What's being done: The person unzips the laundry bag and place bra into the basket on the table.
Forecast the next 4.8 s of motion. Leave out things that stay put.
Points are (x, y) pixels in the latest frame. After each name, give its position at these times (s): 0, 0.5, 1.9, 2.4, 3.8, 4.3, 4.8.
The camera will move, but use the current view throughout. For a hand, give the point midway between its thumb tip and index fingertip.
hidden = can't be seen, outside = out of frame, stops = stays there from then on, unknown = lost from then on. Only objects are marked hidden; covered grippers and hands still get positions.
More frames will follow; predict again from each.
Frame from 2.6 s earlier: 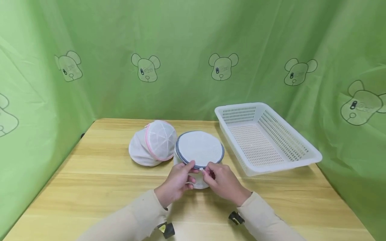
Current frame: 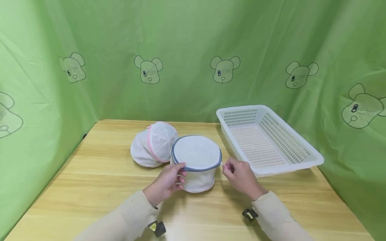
white mesh laundry bag with gray zipper: (196, 163) (194, 164) (193, 164) (191, 164) (191, 169) (190, 169) (187, 167)
left hand: (195, 165) (189, 164) (206, 171) (204, 171) (185, 158) (177, 162) (184, 171)
right hand: (235, 168) (236, 168) (218, 180) (228, 174) (218, 161) (226, 151) (228, 142)

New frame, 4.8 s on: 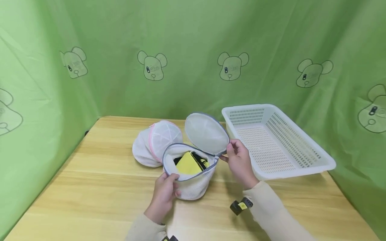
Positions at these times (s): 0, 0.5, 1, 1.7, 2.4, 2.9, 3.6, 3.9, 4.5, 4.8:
white mesh laundry bag with gray zipper: (191, 169) (189, 172) (187, 174) stops
yellow bra with black straps: (190, 163) (190, 163) (186, 167) (182, 168) (182, 167) (183, 165) (185, 162) stops
left hand: (188, 173) (194, 182) (195, 182) (196, 182) (196, 182) (196, 182) (195, 179) (195, 179) (194, 179) (192, 177)
right hand: (235, 144) (235, 138) (205, 155) (197, 167) (202, 163) (203, 158) (205, 154) (205, 153) stops

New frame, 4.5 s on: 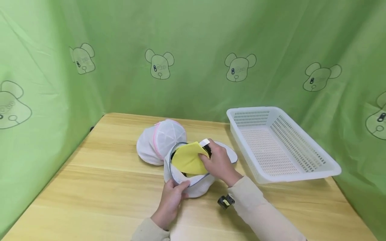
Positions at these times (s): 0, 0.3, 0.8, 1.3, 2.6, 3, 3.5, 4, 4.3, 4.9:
yellow bra with black straps: (191, 158) (191, 158) (192, 157) (194, 154) (202, 148) (203, 146) (208, 142) (214, 140) (217, 139) (227, 136)
right hand: (210, 150) (211, 150) (211, 148) (213, 146) (223, 139) (226, 136) (231, 132) (236, 130) (240, 129) (251, 129)

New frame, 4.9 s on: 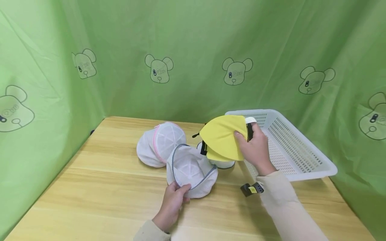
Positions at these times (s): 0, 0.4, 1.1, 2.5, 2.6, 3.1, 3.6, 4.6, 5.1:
yellow bra with black straps: (226, 137) (232, 136) (245, 134) (266, 134) (266, 134) (270, 135) (273, 136) (276, 157) (276, 157)
right hand: (248, 130) (255, 129) (267, 129) (289, 130) (290, 130) (294, 132) (296, 135) (295, 137) (285, 139)

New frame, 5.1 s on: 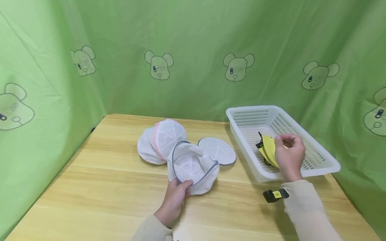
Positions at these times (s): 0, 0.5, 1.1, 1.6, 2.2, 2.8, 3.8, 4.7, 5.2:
white mesh laundry bag with gray zipper: (193, 168) (200, 163) (204, 156) (218, 158) stops
white mesh laundry bag with pink zipper: (161, 141) (161, 141) (161, 141) (162, 141) (162, 141) (164, 143) (175, 148) (178, 150) (179, 150)
left hand: (201, 178) (209, 172) (213, 162) (177, 147) (167, 147) (182, 144) (169, 149) (180, 153) (183, 154)
right hand: (288, 136) (273, 135) (257, 131) (241, 132) (231, 138) (206, 148) (208, 145) (182, 159) (183, 161)

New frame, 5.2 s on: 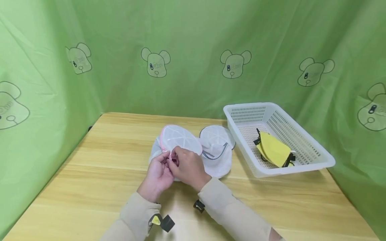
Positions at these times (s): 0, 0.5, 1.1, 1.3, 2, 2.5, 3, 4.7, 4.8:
right hand: (181, 158) (185, 162) (186, 163) (186, 163) stops

